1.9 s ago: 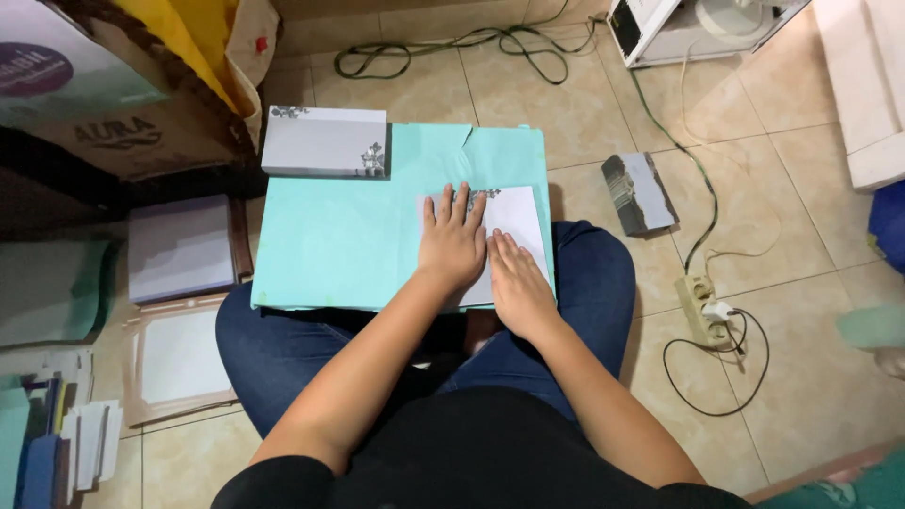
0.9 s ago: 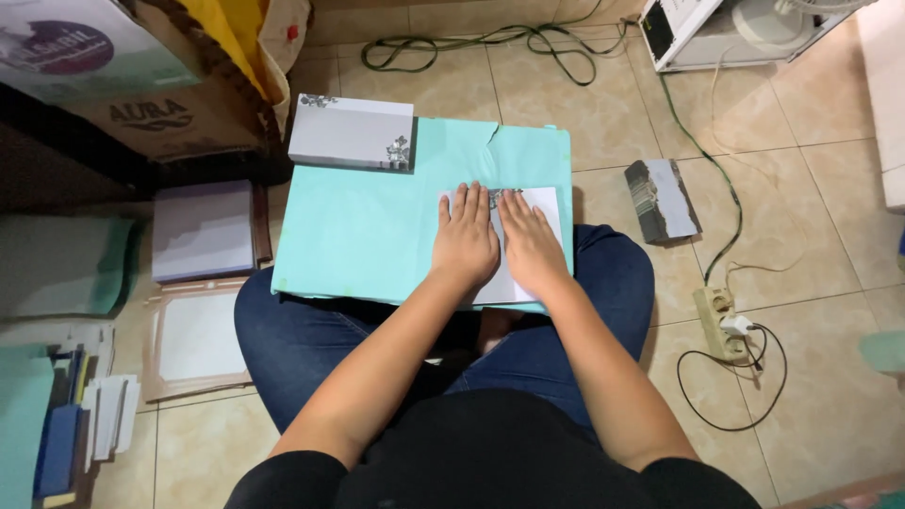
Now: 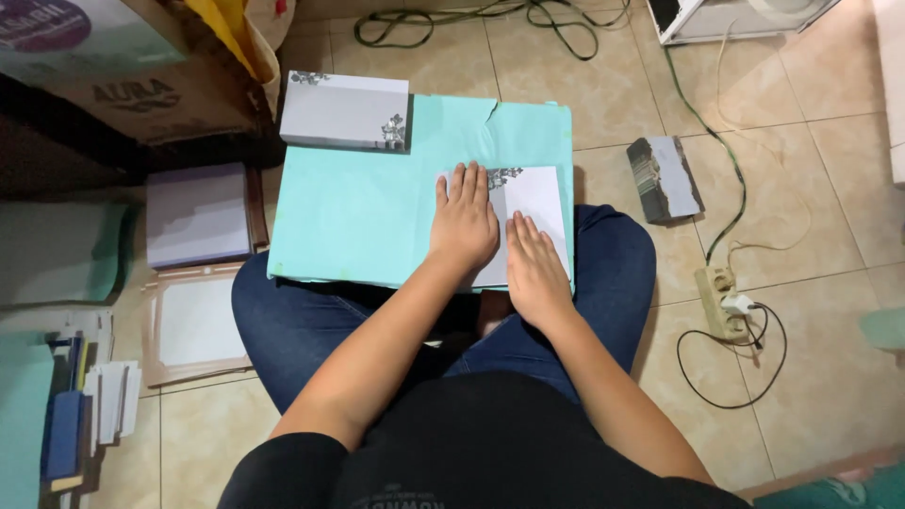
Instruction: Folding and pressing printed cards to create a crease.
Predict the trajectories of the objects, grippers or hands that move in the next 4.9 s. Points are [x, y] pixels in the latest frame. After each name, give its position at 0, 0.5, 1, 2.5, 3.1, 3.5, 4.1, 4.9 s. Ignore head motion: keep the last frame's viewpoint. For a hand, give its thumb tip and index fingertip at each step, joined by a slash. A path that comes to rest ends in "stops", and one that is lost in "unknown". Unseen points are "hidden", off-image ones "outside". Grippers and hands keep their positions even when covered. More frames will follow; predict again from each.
grey floral printed card: [471, 228] [470, 229] [470, 228] [469, 229] [455, 243] [361, 227] [352, 228] [352, 228]
left hand: [486, 206]/[481, 172] [489, 207]/[489, 173] [488, 206]/[485, 173] [492, 213]/[491, 179] [464, 296]/[490, 245] [390, 279]/[405, 244] [504, 238]/[505, 200] [513, 243]/[500, 203]
right hand: [513, 255]/[509, 218] [509, 221]/[499, 185] [511, 213]/[494, 179] [513, 215]/[503, 179] [521, 212]/[510, 181] [518, 209]/[509, 182] [517, 213]/[510, 201] [540, 240]/[564, 218]

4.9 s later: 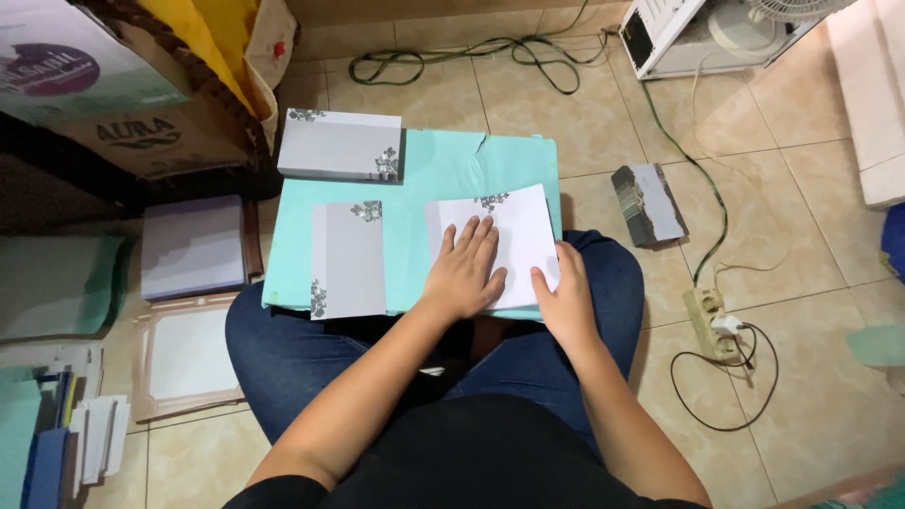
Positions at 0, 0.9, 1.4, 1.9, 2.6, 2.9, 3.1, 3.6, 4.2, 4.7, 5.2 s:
grey floral printed card: [492, 249] [490, 250] [466, 253] stops
left hand: [505, 270]/[492, 231] [509, 259]/[491, 230] [478, 252]/[468, 211] [486, 244]/[487, 208] [475, 236]/[465, 201] [474, 235]/[466, 201] [473, 235]/[466, 202] [473, 234]/[466, 201] [483, 236]/[474, 202] [480, 234]/[475, 202] [482, 234]/[483, 201]
right hand: [532, 266]/[554, 245] [561, 252]/[566, 227] [507, 283]/[492, 250] [503, 270]/[493, 237] [503, 268]/[489, 234] [500, 249]/[482, 216] [497, 238]/[482, 202] [497, 245]/[493, 211] [502, 255]/[494, 221] [504, 272]/[488, 239] [500, 257]/[491, 221]

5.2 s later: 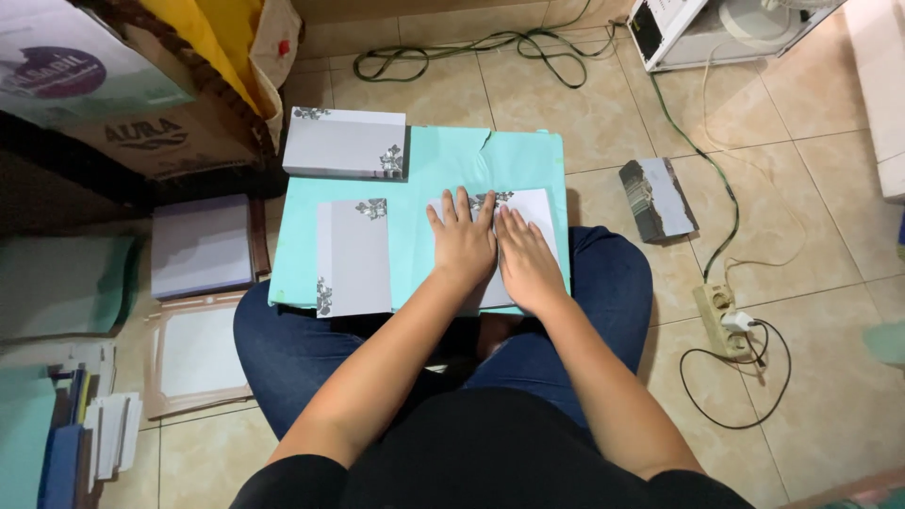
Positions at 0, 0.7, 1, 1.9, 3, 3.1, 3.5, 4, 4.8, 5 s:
right hand: [506, 251]/[497, 215] [509, 260]/[491, 226] [507, 241]/[488, 207] [507, 247]/[493, 212] [501, 231]/[495, 199] [502, 227]/[494, 195] [506, 258]/[499, 224] [509, 256]/[499, 222] [509, 255]/[492, 220] [505, 232]/[486, 198]

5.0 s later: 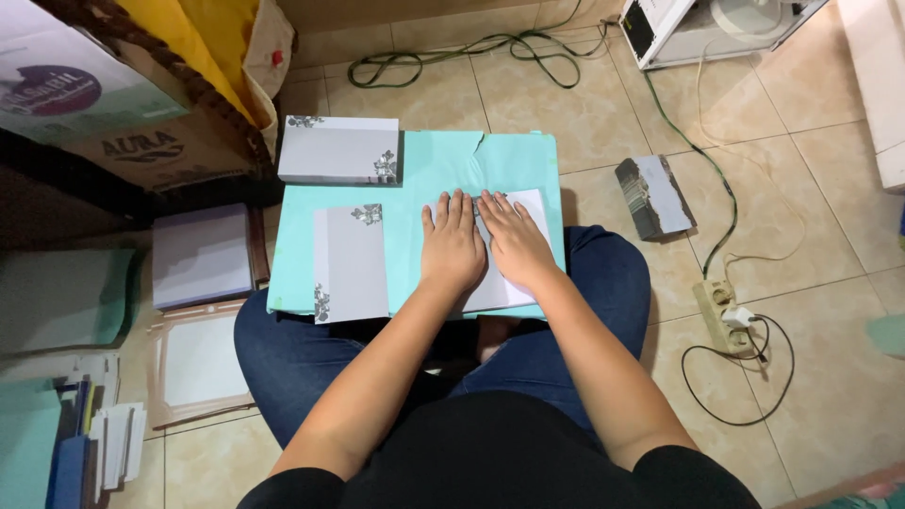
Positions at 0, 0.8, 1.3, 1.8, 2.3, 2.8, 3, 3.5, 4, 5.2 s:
grey floral printed card: [461, 253] [462, 255] [461, 254] [467, 252] [462, 257] [351, 258] stops
left hand: [473, 229]/[467, 198] [476, 229]/[471, 199] [475, 229]/[467, 199] [497, 264]/[504, 233] [485, 310]/[500, 273] [375, 301]/[398, 271] [412, 310]/[410, 270] [497, 266]/[499, 230] [500, 266]/[496, 228] [497, 246]/[502, 235]
right hand: [499, 236]/[480, 202] [500, 252]/[490, 217] [495, 230]/[486, 198] [518, 255]/[510, 232] [520, 255]/[511, 230] [511, 255]/[509, 234] [510, 256]/[511, 233] [509, 257]/[511, 233] [520, 273]/[557, 246] [481, 302]/[527, 231]

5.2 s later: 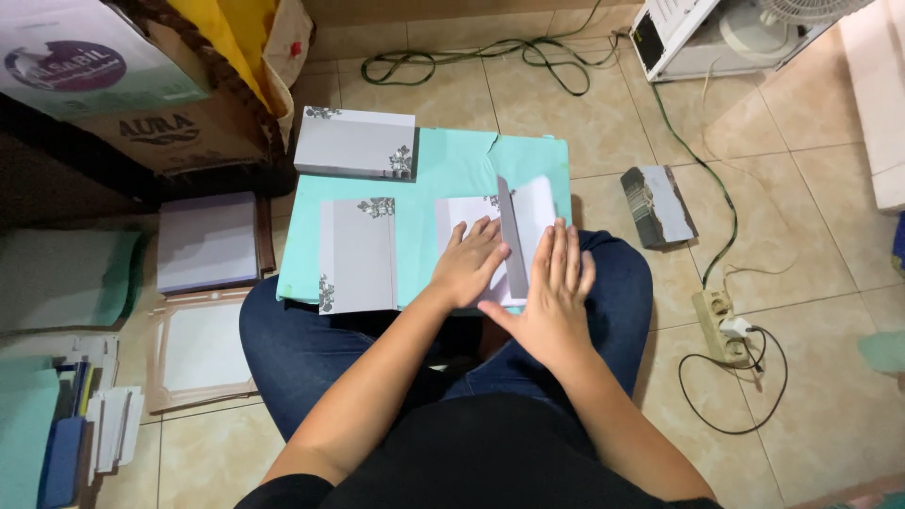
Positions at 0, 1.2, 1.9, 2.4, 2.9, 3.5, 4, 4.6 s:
grey floral printed card: [495, 252] [474, 248] stops
left hand: [505, 245]/[509, 234] [487, 230]/[489, 199] stops
right hand: [487, 300]/[537, 232] [505, 250]/[492, 216] [504, 236]/[488, 201] [507, 245]/[500, 211] [509, 270]/[503, 235] [512, 272]/[499, 239] [509, 245]/[493, 211] [503, 230]/[498, 196]

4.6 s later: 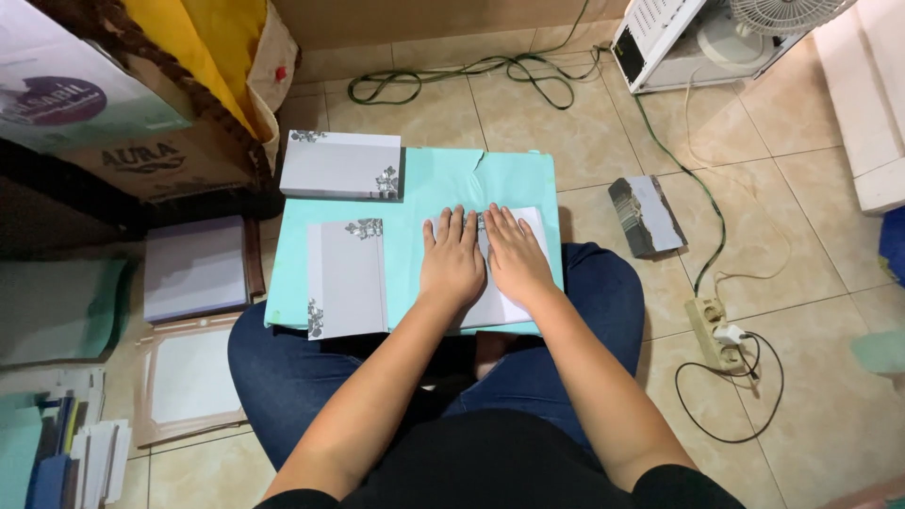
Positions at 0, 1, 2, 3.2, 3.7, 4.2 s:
left hand: [474, 245]/[473, 216] [476, 246]/[475, 216] [480, 250]/[482, 219] [473, 245]/[469, 214] [473, 246]/[467, 216] [501, 318]/[499, 273]
right hand: [493, 247]/[486, 215] [497, 263]/[482, 230] [497, 277]/[487, 244] [500, 281]/[493, 249] [497, 267]/[489, 236] [515, 274]/[507, 264]

